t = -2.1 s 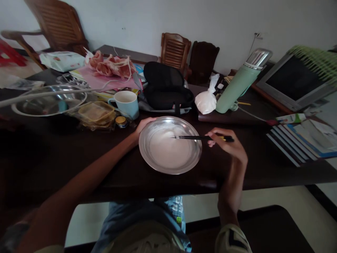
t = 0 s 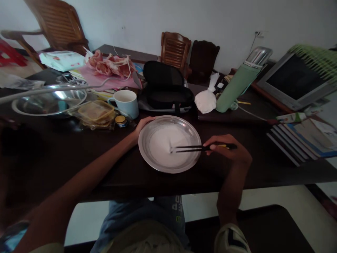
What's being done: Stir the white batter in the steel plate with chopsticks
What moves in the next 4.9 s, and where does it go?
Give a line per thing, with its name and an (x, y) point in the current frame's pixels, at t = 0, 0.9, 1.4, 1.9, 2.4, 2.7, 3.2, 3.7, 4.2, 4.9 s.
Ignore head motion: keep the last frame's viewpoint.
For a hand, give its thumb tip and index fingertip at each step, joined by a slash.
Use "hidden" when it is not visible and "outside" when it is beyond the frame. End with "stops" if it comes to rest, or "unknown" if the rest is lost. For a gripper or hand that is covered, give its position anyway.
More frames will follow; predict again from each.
pair of black chopsticks: (204, 148) (211, 141) (193, 146) (215, 142) (197, 148) (206, 148) (195, 147) (204, 137) (202, 144) (207, 143)
right hand: (203, 144)/(200, 145) (207, 139)/(206, 144) (205, 144)/(203, 147) (209, 141)/(209, 144) (205, 145)/(202, 147) (205, 143)/(202, 147) (205, 146)/(196, 148) (206, 139)/(199, 140) (202, 142)/(199, 148) (201, 140)/(195, 143)

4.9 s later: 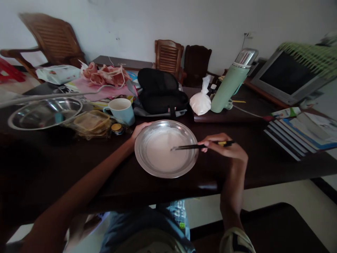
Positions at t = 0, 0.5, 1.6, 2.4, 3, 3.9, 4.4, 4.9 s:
pair of black chopsticks: (203, 145) (189, 143) (203, 137) (185, 150) (186, 150) (201, 144) (190, 143) (195, 149)

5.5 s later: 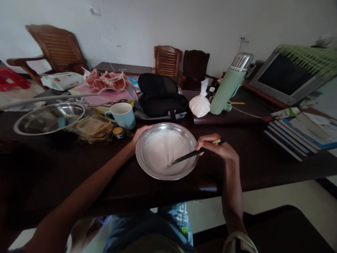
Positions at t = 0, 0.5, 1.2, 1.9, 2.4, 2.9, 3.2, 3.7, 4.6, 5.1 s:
pair of black chopsticks: (196, 153) (205, 138) (189, 149) (203, 145) (202, 139) (195, 140) (201, 139) (197, 139) (201, 146) (200, 145)

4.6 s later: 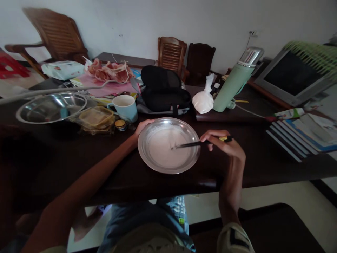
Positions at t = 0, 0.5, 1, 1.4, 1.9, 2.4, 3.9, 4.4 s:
pair of black chopsticks: (203, 143) (201, 142) (203, 143) (194, 138) (192, 142) (191, 146) (201, 136) (189, 140)

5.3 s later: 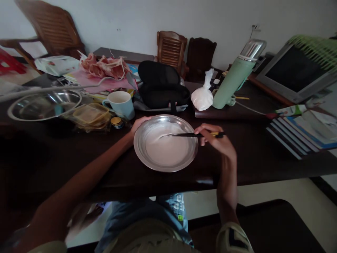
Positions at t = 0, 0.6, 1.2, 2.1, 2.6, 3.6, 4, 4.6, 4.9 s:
pair of black chopsticks: (196, 135) (205, 140) (198, 146) (192, 148) (205, 144) (198, 135) (207, 140) (207, 137) (208, 140)
left hand: (152, 118)/(160, 118) (153, 118)/(160, 118) (153, 119)/(160, 118) (152, 118)/(160, 118) (152, 119)/(160, 118) (151, 119)/(156, 120) (154, 122)/(161, 119) (156, 125)/(162, 117) (157, 126)/(163, 123)
right hand: (197, 133)/(195, 140) (198, 133)/(196, 141) (197, 133)/(195, 141) (196, 134)/(194, 142) (197, 134)/(196, 142) (199, 133)/(197, 140) (201, 132)/(200, 140) stops

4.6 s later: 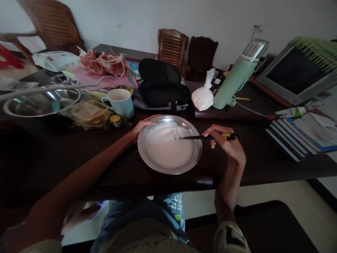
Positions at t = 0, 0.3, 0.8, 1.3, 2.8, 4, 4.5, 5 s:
pair of black chopsticks: (207, 137) (209, 140) (198, 139) (199, 143) (201, 137) (209, 140) (203, 141) (202, 145)
left hand: (156, 124)/(163, 116) (157, 125)/(163, 122) (160, 124)/(165, 123) (158, 125)/(161, 124) (159, 126)/(164, 124) stops

